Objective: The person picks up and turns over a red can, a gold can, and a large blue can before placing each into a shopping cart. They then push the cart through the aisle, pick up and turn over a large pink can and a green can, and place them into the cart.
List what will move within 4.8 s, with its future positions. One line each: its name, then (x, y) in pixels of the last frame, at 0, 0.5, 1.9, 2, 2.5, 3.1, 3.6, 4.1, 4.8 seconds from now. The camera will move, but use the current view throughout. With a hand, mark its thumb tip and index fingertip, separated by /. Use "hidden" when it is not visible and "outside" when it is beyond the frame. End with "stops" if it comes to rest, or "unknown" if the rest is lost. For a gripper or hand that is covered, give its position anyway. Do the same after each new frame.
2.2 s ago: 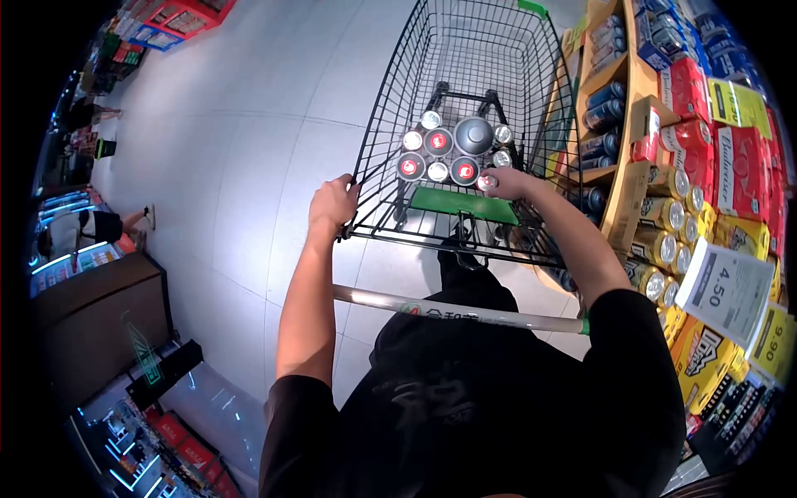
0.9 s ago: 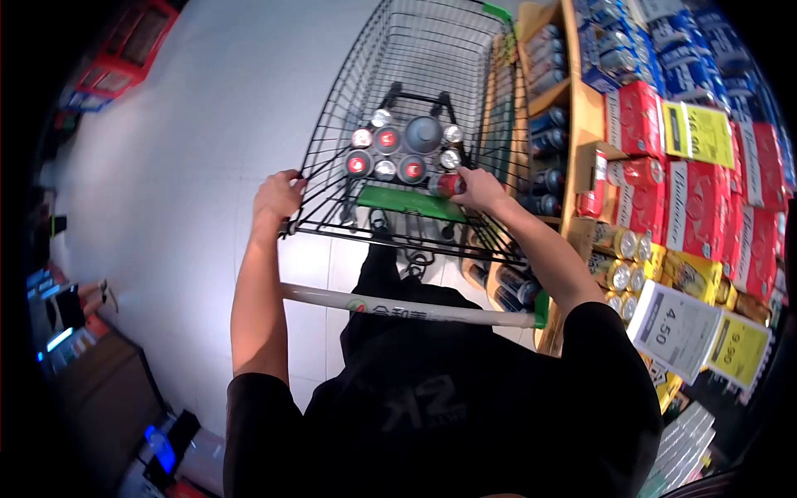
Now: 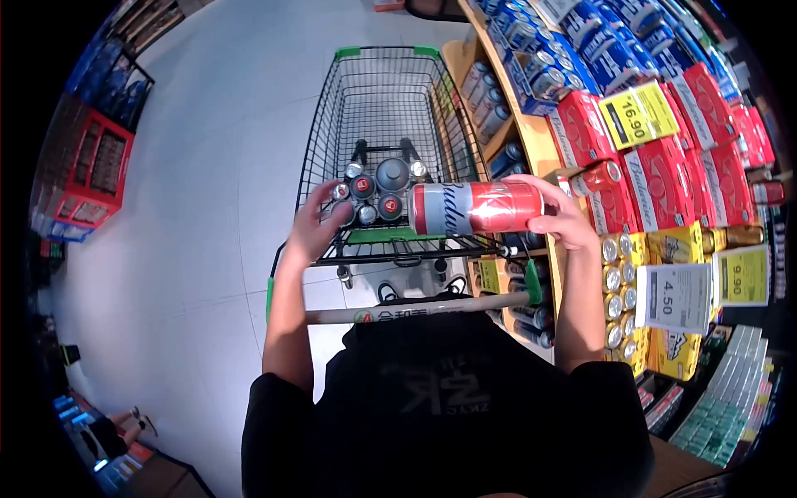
black wire shopping cart with green trim: (389, 181) (389, 181) (389, 181) (389, 181) (389, 181) (389, 181) (389, 181) (394, 172) (384, 157)
red Budweiser can: (476, 208) (468, 204) (523, 223) (525, 221) (622, 207) (602, 204) stops
large pale pink can with red cap: (339, 214) (339, 214) (339, 214) (339, 214) (339, 214) (339, 214) (339, 214) (339, 214) (338, 182)
red Budweiser can: (339, 192) (339, 192) (339, 192) (339, 192) (339, 192) (339, 192) (339, 192) (339, 192) (337, 162)
left hand: (346, 204)/(339, 185) (394, 218)/(424, 193) (504, 252)/(495, 224) (511, 254)/(507, 207) (610, 217)/(624, 184) (604, 215)/(597, 198) (592, 198)/(589, 189) (300, 211)/(284, 202) (291, 193)/(288, 188)
right hand: (531, 228)/(508, 180) (507, 213)/(495, 135) (589, 191)/(552, 177) (594, 200)/(568, 187) (633, 226)/(657, 204) (615, 219)/(622, 200) (620, 207)/(635, 192) (508, 251)/(523, 221) (496, 212)/(505, 186)

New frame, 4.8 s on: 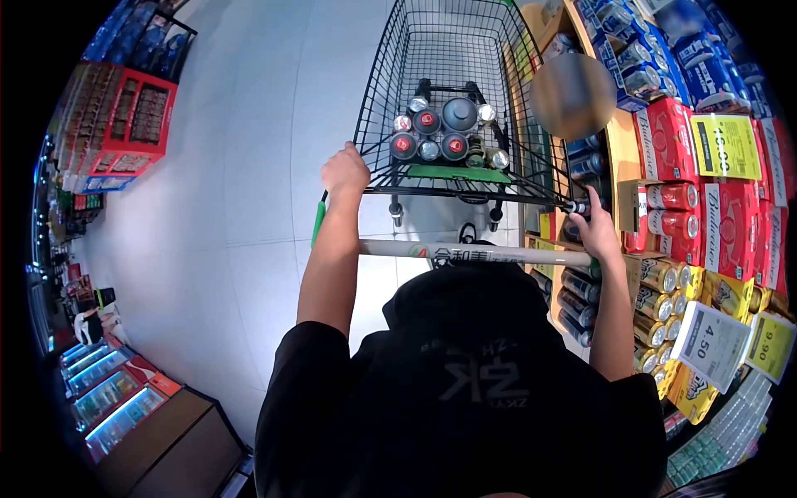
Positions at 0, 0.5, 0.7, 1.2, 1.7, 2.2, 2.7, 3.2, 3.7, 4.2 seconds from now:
black wire shopping cart with green trim: (455, 124) (453, 79) (456, 64) (452, 40) (448, 16) (444, 4) outside outside outside outside
large pale pink can with red cap: (402, 147) (410, 98) (412, 80) (413, 46) (398, 14) outside outside outside outside outside
red Budweiser can: (402, 124) (409, 81) (410, 65) (411, 39) (402, 13) outside outside outside outside outside
left hand: (352, 163)/(349, 156) (367, 96)/(357, 94) (368, 75)/(358, 74) (369, 36)/(361, 36) (369, 1)/(356, 1) outside outside outside outside outside
right hand: (573, 216)/(587, 189) (575, 139)/(585, 116) (572, 114)/(583, 94) (561, 69)/(572, 54) (526, 24)/(540, 14) outside outside outside outside outside

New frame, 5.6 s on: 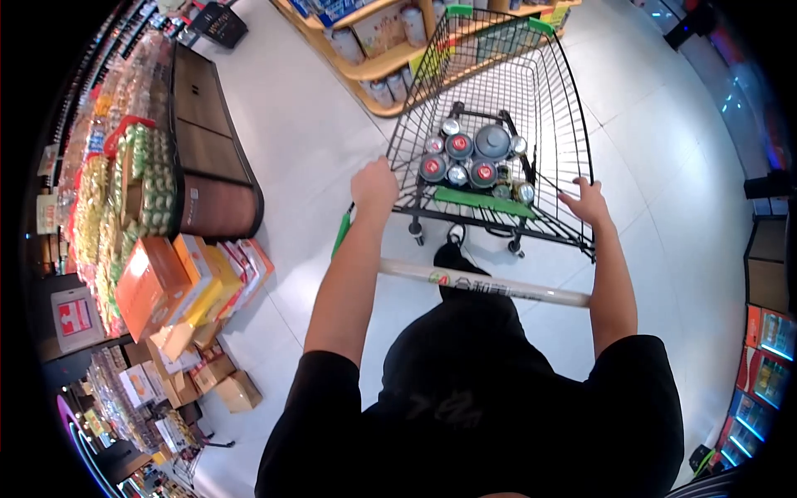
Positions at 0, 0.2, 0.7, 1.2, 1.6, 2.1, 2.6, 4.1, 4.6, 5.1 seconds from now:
black wire shopping cart with green trim: (492, 156) (492, 135) (496, 96) (506, 75) (515, 64) (517, 63) (519, 60) (516, 59) (516, 62) (533, 69)
large pale pink can with red cap: (432, 168) (435, 137) (438, 77) (438, 39) (461, 21) (460, 56) (457, 54) (462, 12) outside outside
red Budweiser can: (433, 146) (436, 133) (444, 99) (460, 79) (466, 67) stops
left hand: (393, 175)/(382, 170) (392, 145)/(384, 141) (392, 78)/(387, 76) (412, 41)/(403, 31) (435, 12)/outside (459, 61)/(459, 55) (457, 58)/(465, 51) (464, 4)/outside outside unknown
right hand: (562, 196)/(577, 182) (561, 180)/(575, 168) (550, 146)/(567, 138) (546, 117)/(567, 116) (552, 100)/(571, 103) (552, 90)/(573, 93) (552, 84)/(571, 88) (552, 83)/(572, 88) (553, 83)/(572, 86) outside

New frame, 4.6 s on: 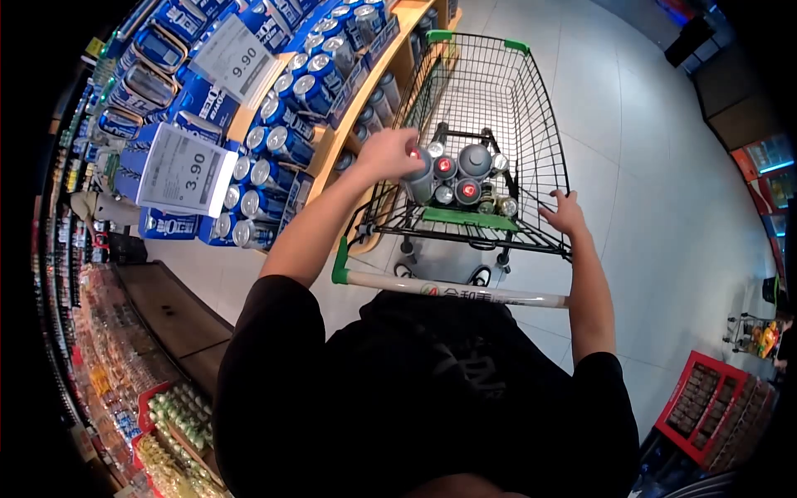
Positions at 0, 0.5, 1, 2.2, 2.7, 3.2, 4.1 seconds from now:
black wire shopping cart with green trim: (476, 168) (493, 166) stops
large pale pink can with red cap: (418, 177) (456, 113) (405, 96) (411, 97) (473, 116) (484, 121) (335, 205)
left hand: (418, 160)/(408, 148) (445, 21)/(425, 12) (356, 33)/(376, 22) (309, 28)/outside (438, 6)/(491, 32) (511, 176)/(501, 54) (297, 209)/(310, 202)
right hand: (541, 210)/(554, 195) (508, 132)/(436, 136) (471, 184)/(477, 119) (509, 164)/(424, 164) (516, 177)/(493, 136) (505, 128)/(463, 118) (341, 164)/(336, 166)

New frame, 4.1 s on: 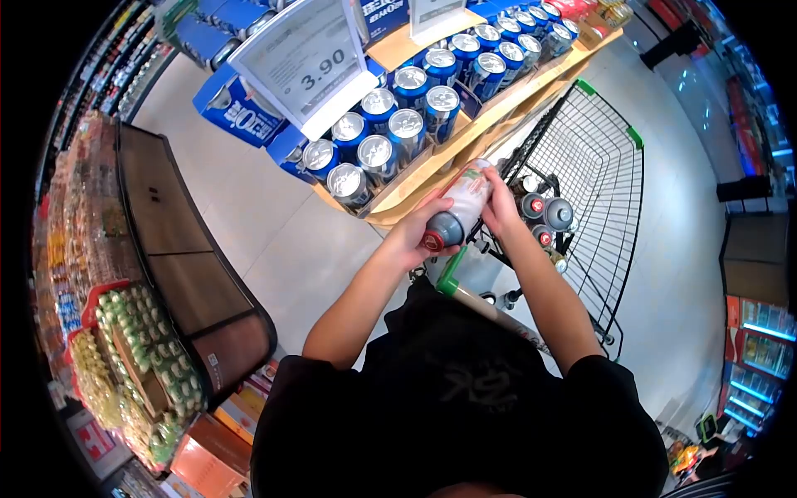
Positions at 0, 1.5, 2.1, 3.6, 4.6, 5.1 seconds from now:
black wire shopping cart with green trim: (567, 224) (567, 224) (559, 231) (609, 179) (651, 143) (657, 142)
red Budweiser can: (504, 215) (504, 215) (504, 215) (594, 165) (569, 134) (582, 121)
left hand: (447, 199)/(441, 190) (417, 162)/(426, 158) (459, 185)/(466, 199) (595, 147)/(603, 132) (600, 130)/(587, 132) (613, 126)/(605, 118)
right hand: (484, 168)/(474, 164) (566, 315)/(563, 308) (589, 355)/(582, 362) (669, 248)/(663, 260) (694, 194)/(696, 203) (696, 189)/(694, 199)

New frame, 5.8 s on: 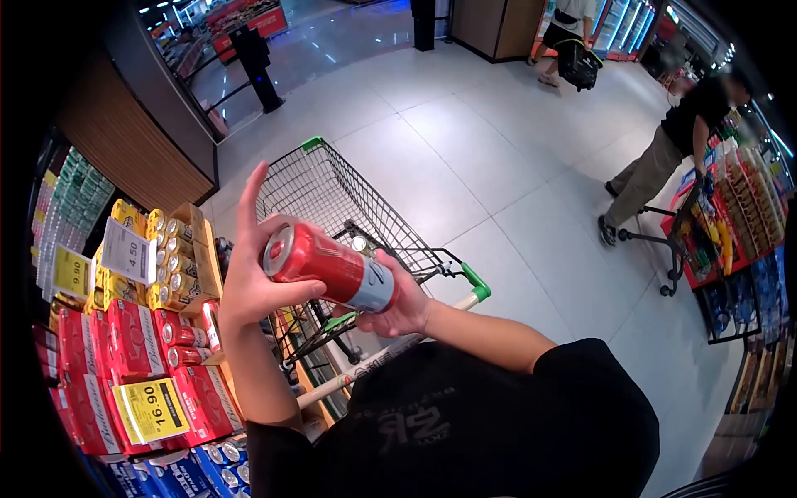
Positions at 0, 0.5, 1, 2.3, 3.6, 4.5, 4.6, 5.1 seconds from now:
black wire shopping cart with green trim: (336, 255) (336, 255) (336, 255) (336, 255) (336, 255) (326, 249) (324, 241) (309, 209)
red Budweiser can: (330, 269) (373, 196) (393, 187) (250, 302) (188, 315) stops
left hand: (323, 281)/(268, 166) (366, 135)/(351, 115) (354, 130)/(376, 122) (239, 336)/(207, 323) (179, 317)/(167, 303) (267, 300)/(257, 289) (265, 294)/(254, 282) (256, 264)/(248, 257)
right hand: (381, 250)/(334, 283) (413, 217)/(344, 240) (430, 218)/(355, 241) (264, 280)/(257, 299) (265, 278)/(264, 290) (408, 273)/(407, 271) (402, 265)/(401, 263) (375, 193)/(375, 192)

